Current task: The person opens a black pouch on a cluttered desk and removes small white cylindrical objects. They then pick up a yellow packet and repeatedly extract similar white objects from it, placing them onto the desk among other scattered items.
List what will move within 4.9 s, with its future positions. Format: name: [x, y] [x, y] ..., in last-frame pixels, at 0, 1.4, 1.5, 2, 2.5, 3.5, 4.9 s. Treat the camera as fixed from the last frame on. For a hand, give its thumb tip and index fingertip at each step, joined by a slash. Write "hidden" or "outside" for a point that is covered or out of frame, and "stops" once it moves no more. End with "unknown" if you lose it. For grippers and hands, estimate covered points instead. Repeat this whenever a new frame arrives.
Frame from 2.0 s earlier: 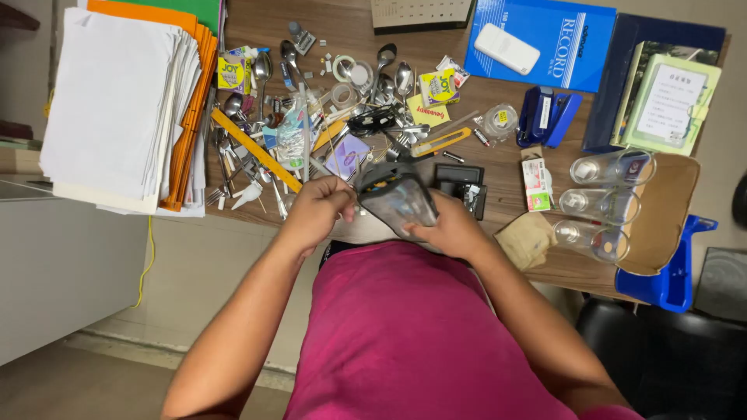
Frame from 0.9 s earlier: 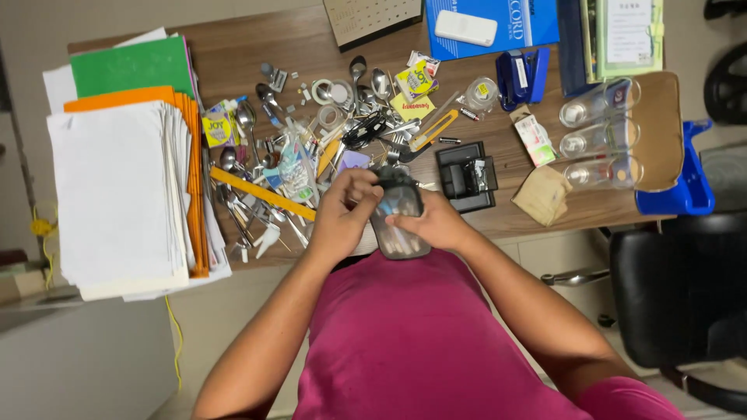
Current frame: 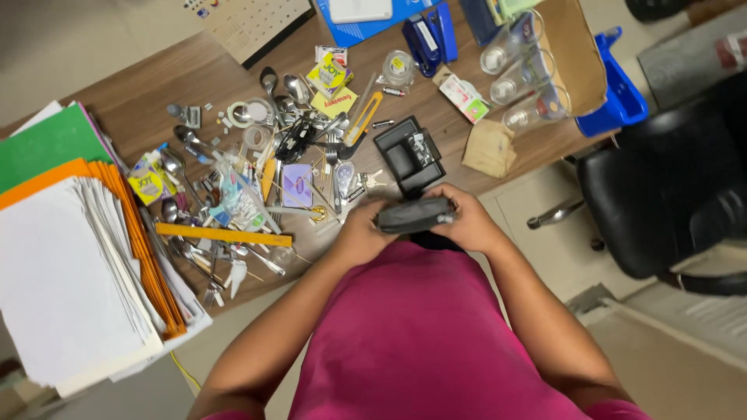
black zip pouch: [414, 215] [412, 187] stops
left hand: [401, 231]/[400, 209] [400, 205]/[392, 187] [400, 206]/[395, 193] [398, 205]/[395, 195] [400, 208]/[391, 190] [405, 189]/[381, 156] [397, 185]/[389, 166]
right hand: [431, 228]/[425, 199] [443, 174]/[441, 167] [443, 174]/[440, 169] [440, 184]/[437, 168] [446, 179]/[440, 172] [454, 167]/[448, 158] [442, 100]/[438, 77]

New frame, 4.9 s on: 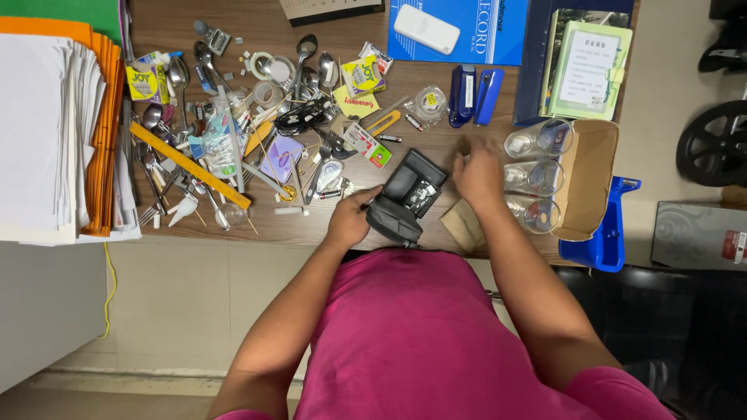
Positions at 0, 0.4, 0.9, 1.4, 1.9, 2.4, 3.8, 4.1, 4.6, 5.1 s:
black zip pouch: [393, 220] [393, 221] [397, 224] [398, 222] [398, 223] [400, 222] [458, 225] [457, 213] [462, 191] [488, 203]
black compartment tray: [414, 184] [417, 185] [416, 184] [412, 183] [414, 182] [410, 185] [441, 183] [426, 177] [416, 162] [432, 186]
small white glue bottle: hidden [466, 162] [459, 155] [401, 124] stops
left hand: [376, 207]/[380, 186] [377, 221]/[383, 185] [381, 216]/[380, 192] [373, 219]/[376, 192] [372, 220]/[378, 195] [376, 217]/[378, 196] [380, 229]/[381, 205] [370, 231]/[368, 203] [340, 238]/[355, 219] [314, 238]/[333, 225]
right hand: [460, 157]/[468, 135] [467, 167]/[469, 153] [466, 149]/[467, 140] [452, 162]/[452, 153] [445, 185]/[447, 182] [420, 178]/[421, 175] [457, 235]/[457, 216] [446, 218]/[447, 199] [414, 216]/[424, 202] [451, 225]/[458, 213]

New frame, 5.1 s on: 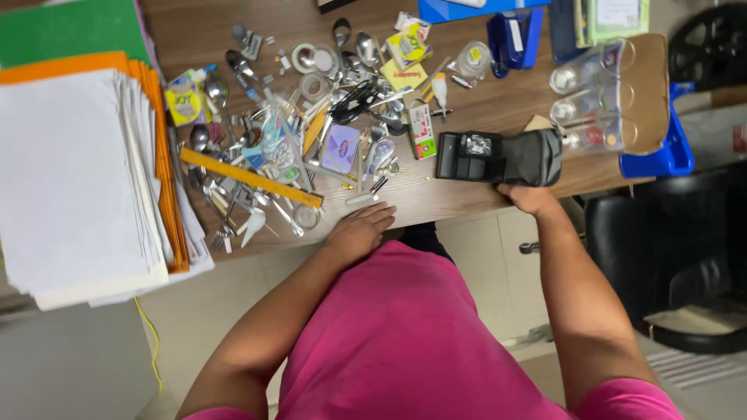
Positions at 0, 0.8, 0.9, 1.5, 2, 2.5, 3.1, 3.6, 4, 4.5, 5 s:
black zip pouch: [531, 157] [534, 179] [539, 179] [621, 146] [564, 161] [551, 164] [544, 165] [536, 164] [522, 159] [524, 151] [539, 151]
black compartment tray: [469, 156] [479, 163] [483, 164] [510, 161] [501, 163] [497, 160] [504, 155] [496, 155] [490, 160] [483, 159] [473, 155]
left hand: [377, 237]/[391, 219] [405, 226]/[411, 204] [437, 215]/[443, 182] [464, 219]/[491, 186] [463, 216]/[492, 183] [461, 220]/[492, 182] [469, 218]/[497, 179] [467, 216]/[492, 176] [471, 224]/[487, 178] [478, 223]/[488, 180] [374, 202]/[371, 198]
right hand: [498, 188]/[501, 175] [483, 206]/[512, 168] [477, 208]/[514, 162] [578, 166]/[585, 146] [519, 174]/[555, 143] [503, 182]/[530, 151] [497, 187]/[502, 156] [490, 193]/[492, 146] [489, 188]/[484, 149] [486, 183]/[482, 159] [463, 203]/[473, 196]

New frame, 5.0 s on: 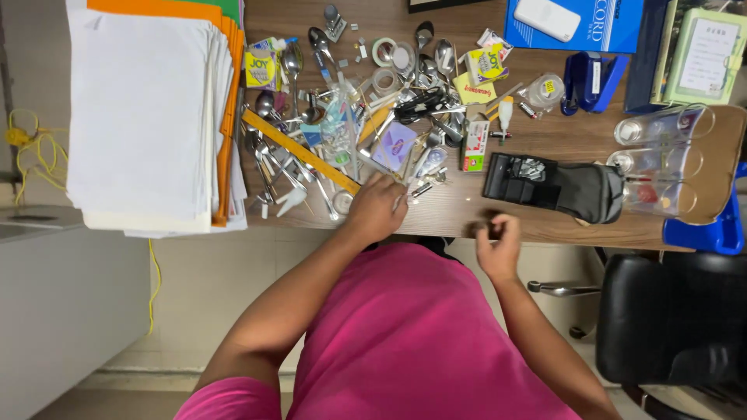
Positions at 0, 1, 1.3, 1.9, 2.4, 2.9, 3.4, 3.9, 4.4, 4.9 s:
yellow JOY box: [486, 63] [486, 63] [477, 65] [481, 103] [440, 174] [410, 195] [431, 201] [472, 197] [449, 186] [429, 176]
coiled black cable: [420, 105] [427, 96] [430, 93] [428, 100] [408, 119] stops
left hand: [404, 199]/[403, 194] [421, 110]/[418, 110] [420, 113]/[423, 102] [412, 115]/[409, 104] [382, 137]/[379, 125] [389, 183]/[395, 170] [428, 203]/[443, 190] [466, 213]/[474, 201] [475, 218]/[478, 208] [431, 225]/[410, 164]
right hand: [489, 225]/[501, 221] [469, 134]/[481, 123] [466, 77]/[499, 60] [474, 124]/[494, 94] [431, 188]/[451, 164] [414, 202]/[434, 170] [430, 205]/[437, 173] [452, 200]/[450, 168] [449, 197]/[443, 168] [419, 190]/[425, 157]

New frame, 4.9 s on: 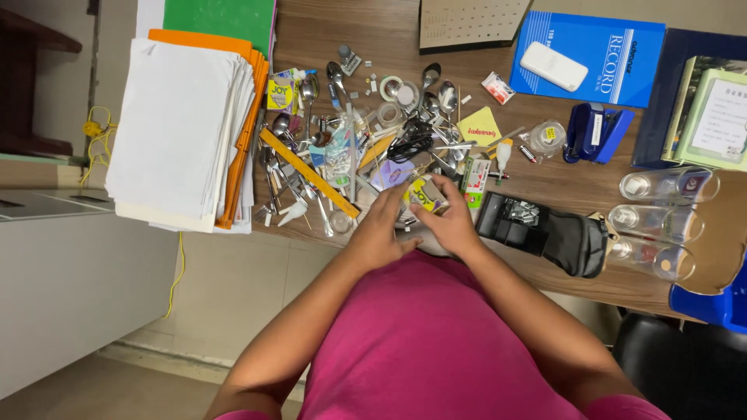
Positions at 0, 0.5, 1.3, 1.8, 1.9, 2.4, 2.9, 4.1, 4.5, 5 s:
yellow JOY box: [424, 196] [337, 184] [319, 179] [338, 195] [346, 202] [370, 219] [369, 225] [383, 232] [385, 239] [383, 233]
white chalk-like stick: hidden hidden hidden [382, 120] [383, 122] [404, 183] hidden [407, 197] [415, 199] [415, 195]
left hand: [418, 242]/[405, 181] [347, 205]/[337, 166] [330, 199]/[324, 159] [362, 218]/[333, 174] [369, 225]/[345, 183] [388, 247]/[369, 196] [382, 247]/[381, 208] [394, 257]/[399, 231] [389, 264]/[399, 231] [392, 257]/[400, 231]
right hand: [414, 208]/[423, 177] [382, 146]/[381, 141] [400, 142]/[407, 139] [379, 127]/[389, 119] [383, 132]/[392, 129] [382, 205]/[385, 193] [398, 175]/[388, 184] [399, 230]/[395, 213] [407, 222]/[403, 219] [406, 220]/[401, 214]

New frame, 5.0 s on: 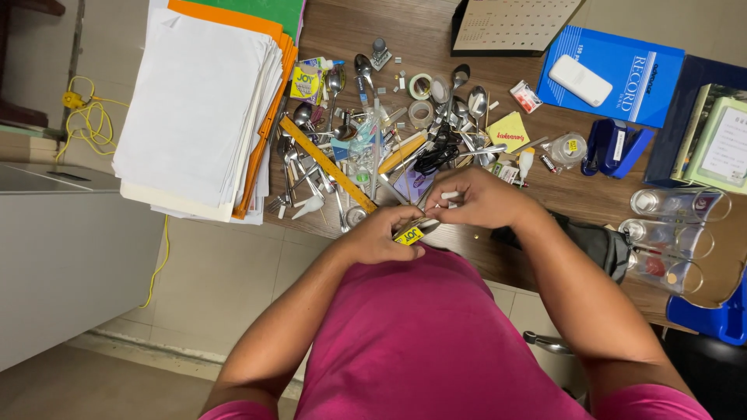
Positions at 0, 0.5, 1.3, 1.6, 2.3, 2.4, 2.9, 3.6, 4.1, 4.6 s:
yellow JOY box: [412, 231] [412, 233] [405, 218] [400, 215] [401, 212] [403, 213] [420, 222] [420, 222] [403, 208] [386, 201]
white chalk-like stick: [449, 195] [443, 208] [416, 190] [418, 190] [408, 189] [411, 189] [422, 204] [424, 202] [407, 190] [392, 187]
left hand: [420, 256]/[428, 231] [418, 257]/[425, 232] [420, 245]/[414, 202] [413, 241]/[411, 203] [415, 237]/[419, 202] [418, 239]/[421, 204] [439, 246]/[432, 211] [439, 246]/[429, 209] [421, 229]/[409, 196] [403, 223]/[391, 188]
right hand: [438, 220]/[433, 213] [435, 218]/[427, 214] [428, 184]/[414, 182] [431, 178]/[420, 183] [426, 188]/[417, 174] [433, 191]/[422, 178] [439, 205]/[431, 195] [447, 213]/[440, 200] [428, 194]/[420, 182] [396, 191]/[396, 186]

